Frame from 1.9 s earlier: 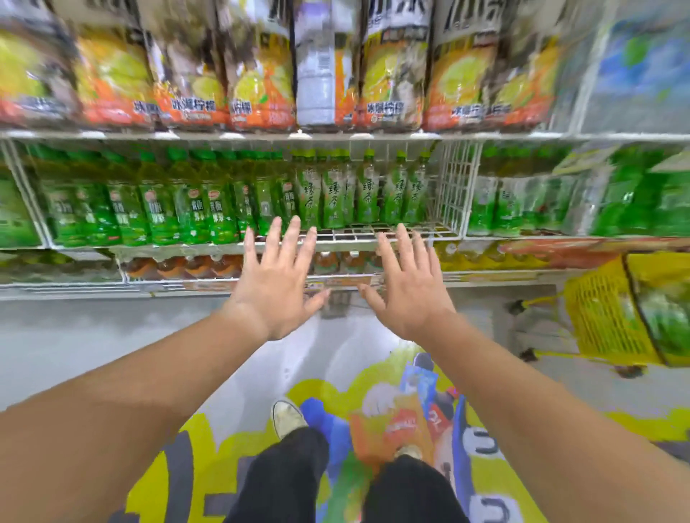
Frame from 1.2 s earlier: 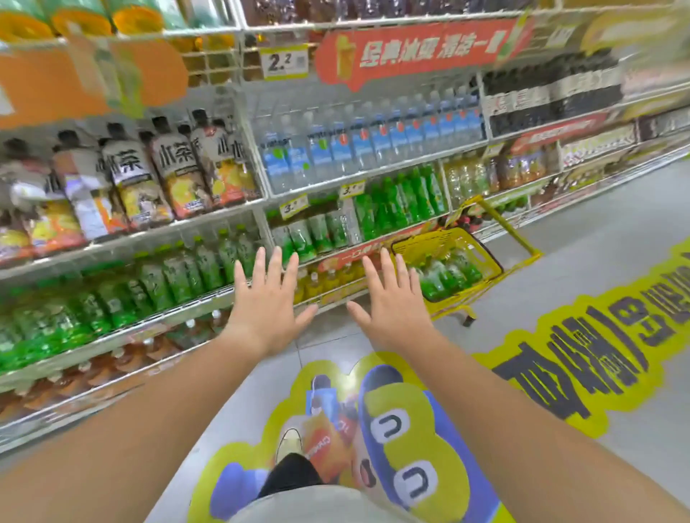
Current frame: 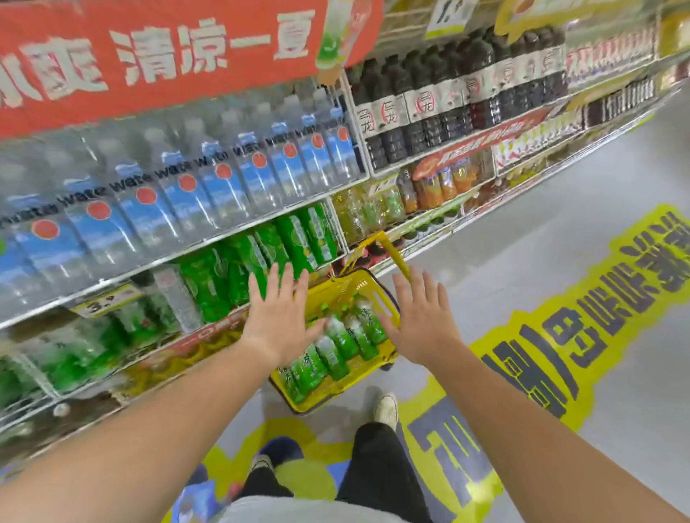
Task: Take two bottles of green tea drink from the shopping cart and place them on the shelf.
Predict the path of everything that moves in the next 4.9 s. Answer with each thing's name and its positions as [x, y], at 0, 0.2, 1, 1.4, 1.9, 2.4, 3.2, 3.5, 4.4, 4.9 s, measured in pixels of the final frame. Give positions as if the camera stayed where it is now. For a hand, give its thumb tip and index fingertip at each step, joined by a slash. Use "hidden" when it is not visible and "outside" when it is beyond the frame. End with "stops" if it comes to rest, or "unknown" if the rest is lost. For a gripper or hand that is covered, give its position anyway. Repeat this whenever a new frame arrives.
green tea bottle: hidden hidden [306, 348] [301, 355] [317, 340] [317, 304] [206, 402] outside hidden outside
green tea bottle: [370, 320] [370, 320] [365, 313] [365, 316] [362, 316] [374, 292] [310, 288] [140, 455] outside outside
left hand: [329, 312]/[303, 265] [334, 310]/[303, 274] [314, 357]/[282, 345] [306, 359]/[281, 366] [325, 347]/[307, 342] [327, 305]/[299, 288] [244, 377]/[148, 373] outside outside outside
right hand: [381, 310]/[399, 272] [377, 296]/[383, 262] [364, 324]/[373, 308] [361, 325]/[373, 312] [359, 326]/[366, 312] [365, 304]/[372, 290] [296, 316]/[296, 276] [137, 496]/[122, 429] outside outside

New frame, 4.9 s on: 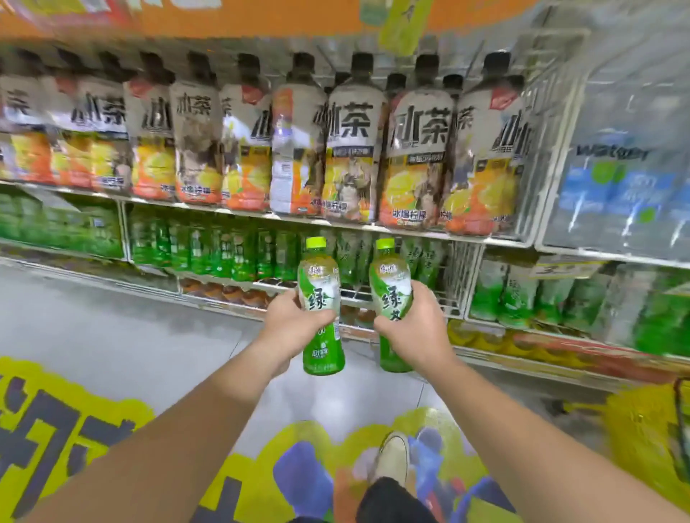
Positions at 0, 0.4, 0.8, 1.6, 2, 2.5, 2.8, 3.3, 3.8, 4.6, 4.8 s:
green tea bottle: [320, 307] [346, 276] [365, 256] [371, 253] [367, 253] [364, 259] [364, 259] [364, 259] hidden hidden hidden
green tea bottle: [392, 305] [394, 290] [396, 255] [393, 256] [394, 254] [393, 261] [393, 261] [393, 261] hidden hidden hidden
left hand: [332, 319]/[325, 308] [357, 284]/[348, 282] [377, 260]/[365, 252] [377, 256]/[364, 251] [370, 266]/[358, 250] [352, 316]/[348, 275] [341, 342]/[345, 285] [442, 443]/[477, 338] outside outside outside
right hand: [380, 323]/[391, 305] [381, 295]/[398, 285] [386, 260]/[401, 251] [389, 265]/[396, 265] [387, 271]/[405, 261] [372, 309]/[391, 288] [380, 331]/[410, 303] [565, 472]/[635, 416] outside outside outside

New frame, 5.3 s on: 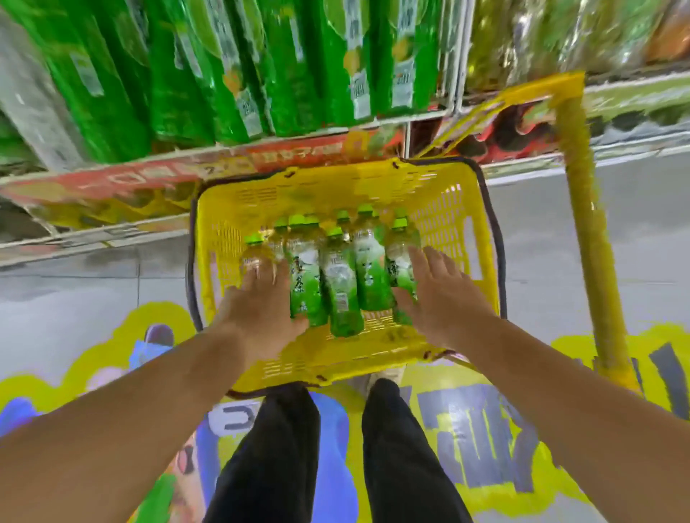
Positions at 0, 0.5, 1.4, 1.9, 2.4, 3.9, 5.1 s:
green tea bottle: [305, 272] [303, 269] [300, 272] [106, 341] hidden hidden outside
green tea bottle: [402, 270] [402, 270] [420, 263] [496, 256] hidden hidden outside
left hand: [308, 314]/[281, 256] [317, 283]/[298, 288] [319, 293]/[284, 301] [202, 414]/[115, 345] unknown
right hand: [397, 284]/[414, 240] [394, 280]/[416, 260] [412, 282]/[417, 252] [464, 289]/[467, 133] unknown

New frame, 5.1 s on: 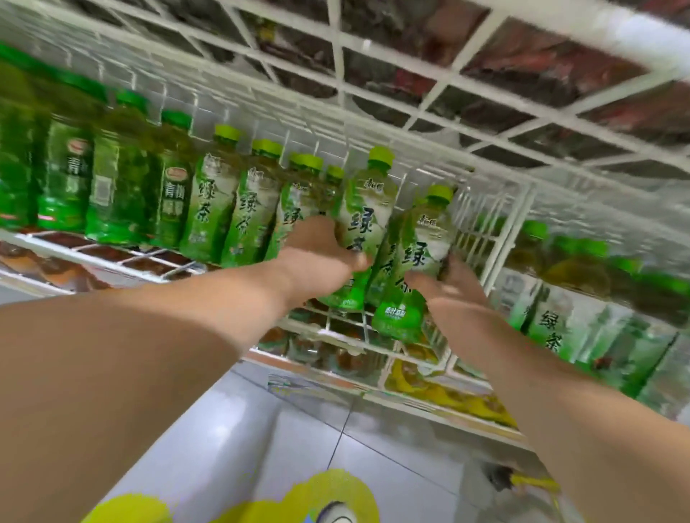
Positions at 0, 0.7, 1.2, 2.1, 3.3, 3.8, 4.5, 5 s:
green tea bottle: [359, 230] [391, 245] [386, 246] [386, 246] hidden hidden hidden hidden
left hand: [374, 255]/[341, 253] [376, 262]/[362, 244] [366, 277]/[358, 254] [356, 291]/[357, 270] unknown
right hand: [404, 270]/[424, 258] [411, 270]/[436, 264] [417, 278]/[440, 272] [408, 306]/[438, 280] unknown

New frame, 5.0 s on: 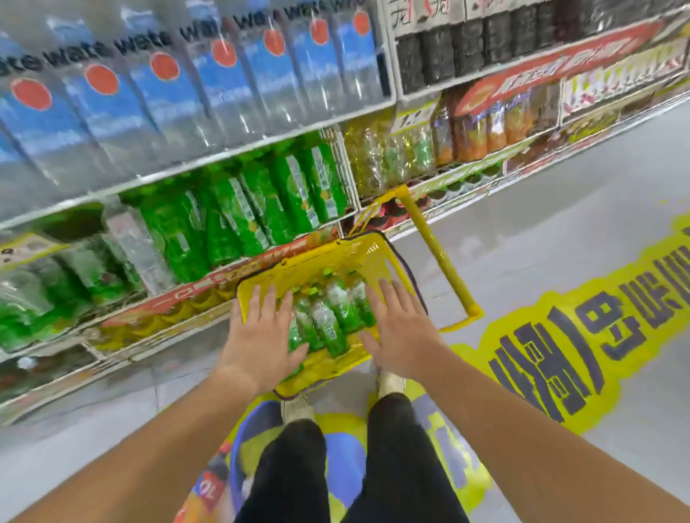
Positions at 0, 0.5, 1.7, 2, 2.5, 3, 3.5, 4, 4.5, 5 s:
green tea bottle: [327, 322] [327, 322] [322, 321] [320, 325] [297, 317] [201, 341] outside hidden hidden outside
green tea bottle: [343, 303] [343, 303] [347, 306] [356, 309] [351, 288] [305, 270] outside hidden outside outside
left hand: [309, 339]/[288, 288] [326, 336]/[304, 308] [337, 335]/[308, 329] [332, 332]/[323, 333] [315, 335]/[303, 325] [245, 369]/[211, 344] outside unknown
right hand: [360, 327]/[371, 283] [354, 312]/[354, 285] [345, 315]/[345, 305] [353, 318]/[352, 308] [349, 300]/[345, 285] [307, 295]/[296, 251] outside unknown

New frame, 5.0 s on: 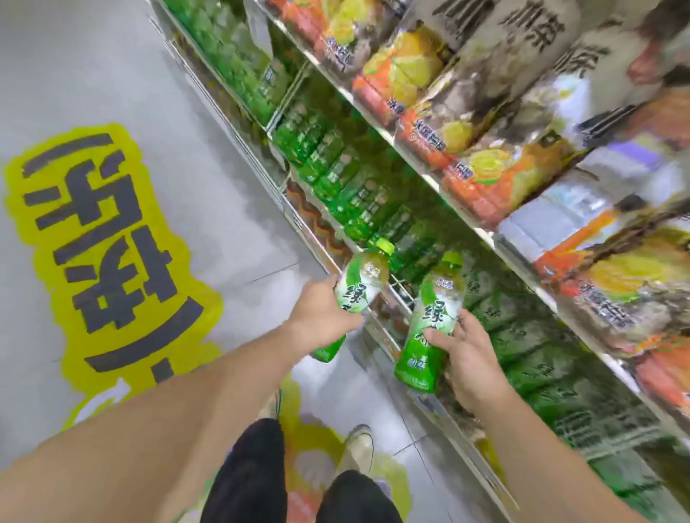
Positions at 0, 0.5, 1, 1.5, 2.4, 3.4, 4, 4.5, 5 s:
green tea bottle: [354, 299] [422, 265] [443, 258] [444, 255] [437, 255] [434, 262] [434, 262] hidden hidden
green tea bottle: [432, 321] [465, 296] [457, 285] [457, 284] [457, 282] [457, 287] [457, 287] hidden hidden
left hand: [360, 321]/[353, 305] [425, 282]/[408, 273] [438, 272]/[431, 248] [429, 268]/[427, 251] [411, 280]/[419, 255] [353, 392]/[393, 317] outside unknown
right hand: [423, 339]/[429, 311] [452, 298]/[467, 290] [447, 290]/[463, 283] [449, 284]/[472, 283] [442, 290]/[466, 293] [396, 408]/[458, 390] unknown

